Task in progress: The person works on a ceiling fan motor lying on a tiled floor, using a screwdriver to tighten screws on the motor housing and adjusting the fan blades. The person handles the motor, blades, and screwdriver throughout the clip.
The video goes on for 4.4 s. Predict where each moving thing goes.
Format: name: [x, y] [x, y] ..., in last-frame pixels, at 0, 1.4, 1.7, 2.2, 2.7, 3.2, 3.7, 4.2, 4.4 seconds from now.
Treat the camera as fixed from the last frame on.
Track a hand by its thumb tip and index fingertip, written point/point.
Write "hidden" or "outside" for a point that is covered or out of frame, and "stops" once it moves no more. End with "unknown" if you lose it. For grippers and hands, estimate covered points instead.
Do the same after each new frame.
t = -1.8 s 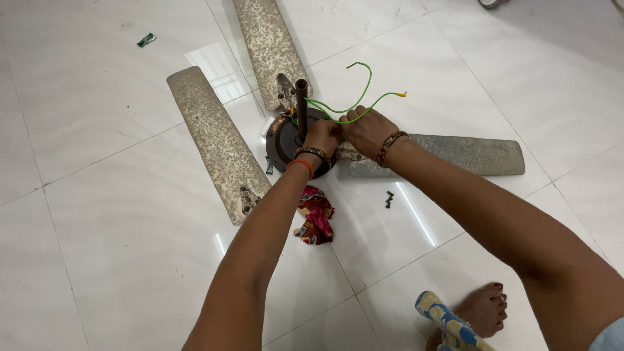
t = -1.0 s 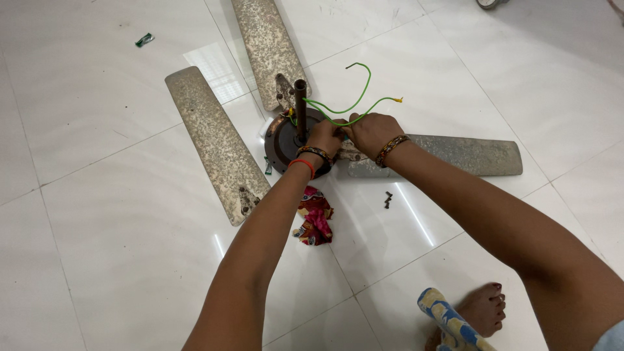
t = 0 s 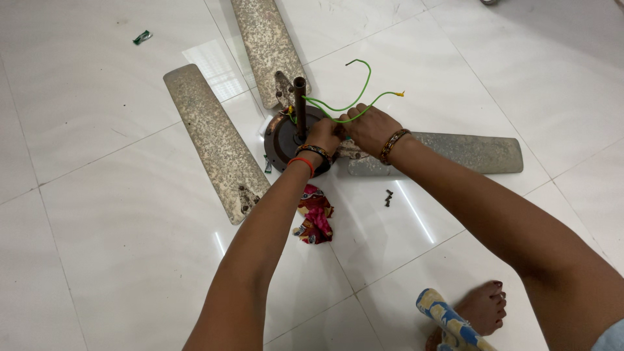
left hand: [341, 134]/[342, 130] [348, 135]/[355, 126] [355, 130]/[357, 122] [353, 131]/[356, 124] [357, 127]/[358, 119] [356, 124]/[357, 118] [357, 127]/[358, 117] [356, 131]/[354, 122] [358, 129]/[356, 117]
right hand: [355, 132]/[352, 123] [347, 125]/[366, 127] [354, 125]/[365, 121] [354, 125]/[362, 119] [360, 123]/[358, 114] [358, 124]/[357, 116] [359, 125]/[359, 114] [356, 126]/[366, 119] [356, 125]/[360, 118]

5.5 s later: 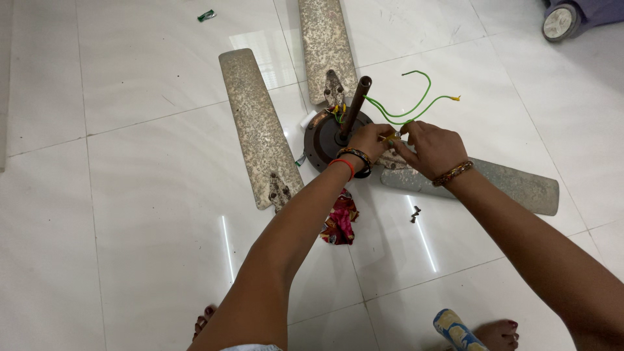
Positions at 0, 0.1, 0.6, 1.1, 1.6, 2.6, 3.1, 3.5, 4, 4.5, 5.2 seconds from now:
small yellow screwdriver: [392, 138] [392, 139] [392, 139] [391, 140] [394, 137] [395, 137] [394, 138] [389, 142] [390, 139] [392, 133] [385, 128]
left hand: [395, 143]/[396, 134] [394, 143]/[394, 133] [393, 145]/[396, 136] [391, 144]/[394, 134] [392, 144]/[396, 135] [394, 145]/[393, 137] [395, 144]/[394, 134] [391, 147]/[393, 135] [390, 146]/[393, 134] [386, 140]/[390, 131] [378, 137]/[380, 130]
right hand: [397, 143]/[409, 137] [399, 139]/[412, 142] [398, 136]/[410, 139] [400, 146]/[395, 134] [399, 141]/[405, 132] [396, 141]/[403, 134] [397, 143]/[400, 132] [395, 145]/[393, 135] [398, 144]/[397, 133] [405, 142]/[405, 145] [380, 148]/[395, 149]

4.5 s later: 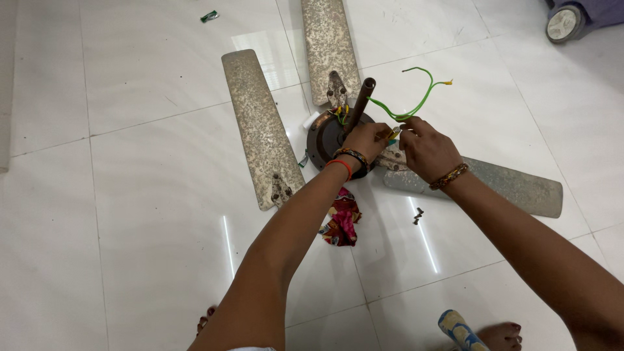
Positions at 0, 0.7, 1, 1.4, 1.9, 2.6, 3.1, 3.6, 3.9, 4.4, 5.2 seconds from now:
grey fan blade: [481, 182] [481, 182] [481, 182] [481, 182] [481, 182] [481, 182] [481, 182] [481, 182] [477, 171] [474, 170] [593, 104]
small yellow screwdriver: [393, 134] [386, 129] [378, 129] [382, 133] [403, 143] [402, 144] [402, 150] [424, 168] [446, 179] [462, 185] [455, 203]
left hand: [387, 141]/[391, 132] [379, 138]/[381, 130] [371, 139]/[372, 128] [374, 143]/[377, 131] [397, 151]/[400, 142] [395, 153]/[398, 145] [396, 158]/[400, 150] [412, 177]/[416, 166] [379, 173]/[397, 142] [390, 161]/[407, 137] [446, 130]/[449, 79]
right hand: [406, 143]/[407, 145] [382, 148]/[397, 150] [380, 147]/[392, 146] [388, 151]/[394, 148] [422, 215]/[420, 212] [431, 221]/[415, 213] [425, 204]/[420, 183] [428, 171]/[431, 167] [448, 179]/[451, 177] [466, 186]/[468, 181] [456, 204]/[462, 200]

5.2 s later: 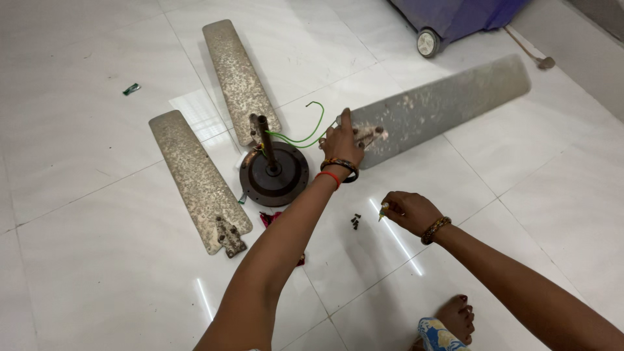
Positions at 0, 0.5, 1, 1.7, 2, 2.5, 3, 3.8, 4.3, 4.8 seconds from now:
grey fan blade: [432, 110] [232, 49] [167, 128] [196, 170] [199, 166] [196, 171] stops
speckled beige fan blade: [240, 84] [240, 84] [240, 84] [240, 84] [240, 84] [240, 84] [240, 84] [255, 72] [305, 66] [347, 79]
small yellow screwdriver: [383, 211] [355, 219] [346, 221] [346, 224] [344, 225] [341, 224] [349, 218] [319, 150] hidden hidden
left hand: [357, 151]/[345, 109] [239, 115]/[194, 85] [195, 202]/[170, 205] [224, 231]/[186, 240] [226, 227]/[188, 239] [278, 142]/[260, 115] [275, 121]/[273, 143] [299, 164]/[283, 172] [285, 164]/[273, 175] [288, 157]/[278, 172]
right hand: [384, 212]/[389, 207] [357, 220]/[360, 214] [347, 223]/[351, 218] [349, 225]/[353, 219] [347, 225]/[351, 221] [343, 225]/[346, 220] [350, 219]/[354, 215] [323, 156]/[322, 146] [328, 154]/[309, 130] [345, 165]/[327, 144]

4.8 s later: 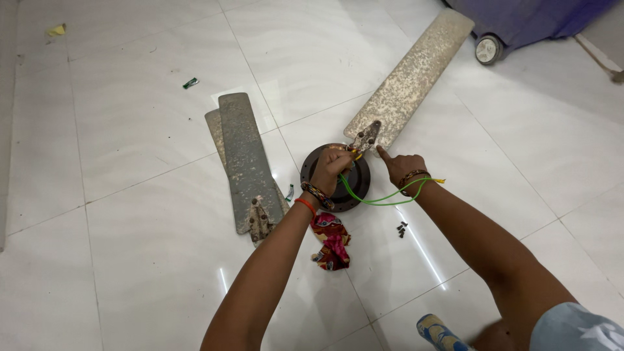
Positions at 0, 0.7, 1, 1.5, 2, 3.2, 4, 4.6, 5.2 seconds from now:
dark brown fan motor with rod and green wires: [335, 177] [348, 178] [350, 176] [355, 174] [351, 173] stops
speckled beige fan blade: [410, 80] [474, 148] [480, 179] [501, 198] [502, 210] stops
small yellow screwdriver: hidden hidden hidden hidden [407, 203] [400, 167] hidden hidden hidden
left hand: [349, 157]/[337, 171] [364, 142]/[352, 160] [378, 137]/[364, 155] [379, 117]/[375, 140] [358, 194]/[323, 162] [361, 209]/[329, 167] [367, 206]/[327, 165] [357, 202]/[326, 165] [358, 206]/[328, 168]
right hand: [398, 168]/[380, 145] [418, 203]/[403, 177] [427, 211]/[401, 190] [431, 218]/[405, 196] [406, 212]/[403, 199] [398, 167]/[405, 165] [386, 186]/[394, 185] [399, 190]/[402, 189] [388, 186]/[396, 184]

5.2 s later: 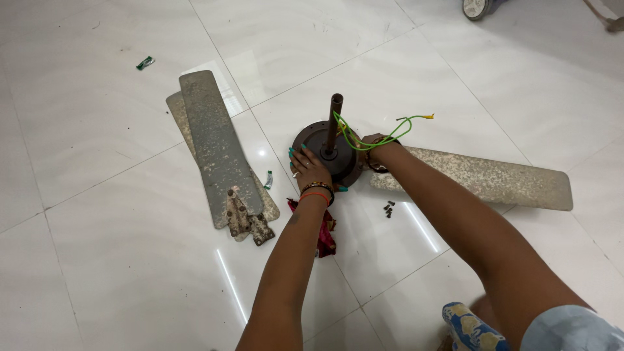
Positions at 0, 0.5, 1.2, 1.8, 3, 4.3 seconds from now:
right hand: [366, 163]/[374, 161] [368, 168]/[367, 167] [378, 177]/[386, 179] [376, 175]/[385, 171] [375, 172]/[384, 174] [377, 161]/[379, 162]

